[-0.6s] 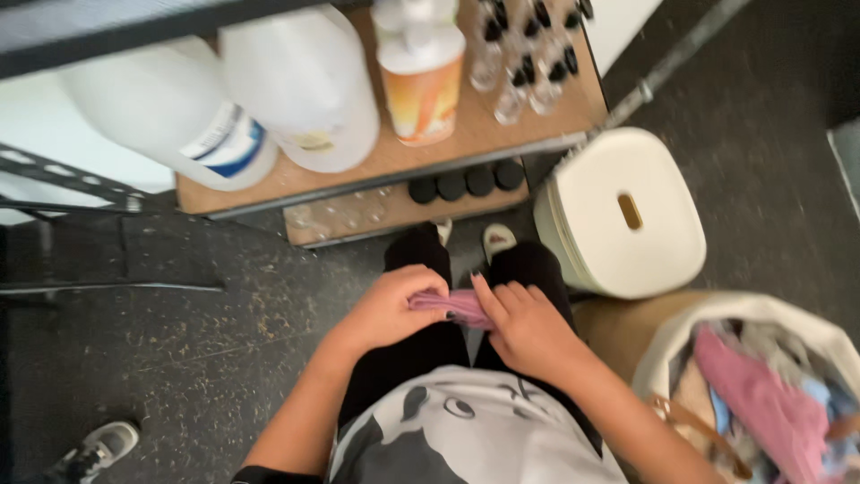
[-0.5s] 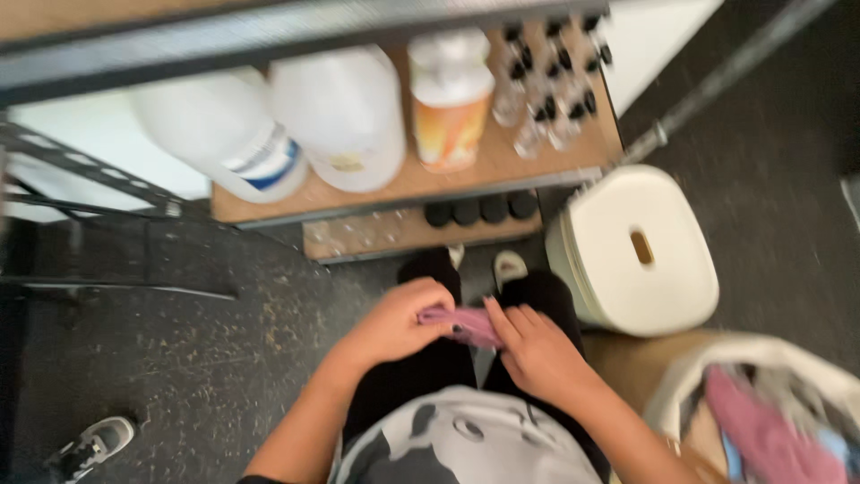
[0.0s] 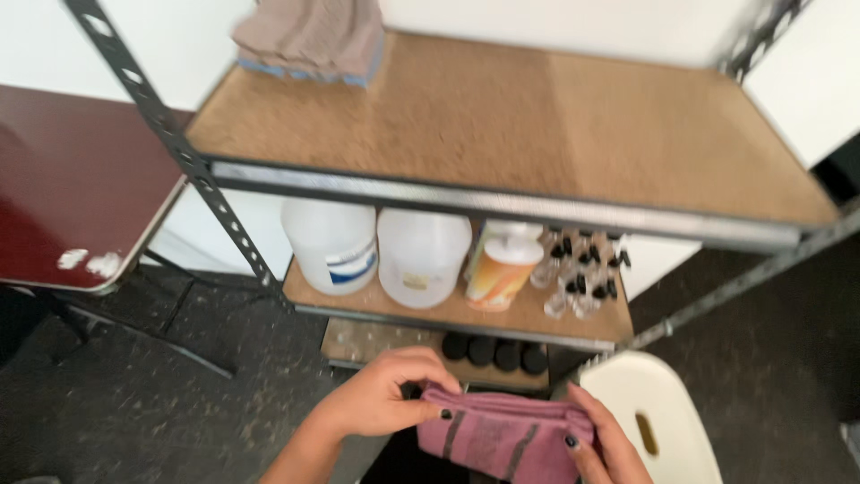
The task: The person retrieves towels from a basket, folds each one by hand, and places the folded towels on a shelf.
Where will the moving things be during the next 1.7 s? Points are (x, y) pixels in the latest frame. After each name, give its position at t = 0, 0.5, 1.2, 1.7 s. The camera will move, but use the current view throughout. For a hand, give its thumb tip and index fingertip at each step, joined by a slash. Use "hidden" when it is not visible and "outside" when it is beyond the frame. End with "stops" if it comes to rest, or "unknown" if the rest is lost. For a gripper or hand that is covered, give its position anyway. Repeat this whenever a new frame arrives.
pink patterned towel: (503, 436) (445, 299) (353, 10) (318, 3)
left hand: (442, 404)/(455, 384) (381, 314)/(422, 311) outside outside
right hand: (573, 444)/(571, 388) (510, 243)/(507, 194) (421, 21)/(426, 9) (346, 4)/outside

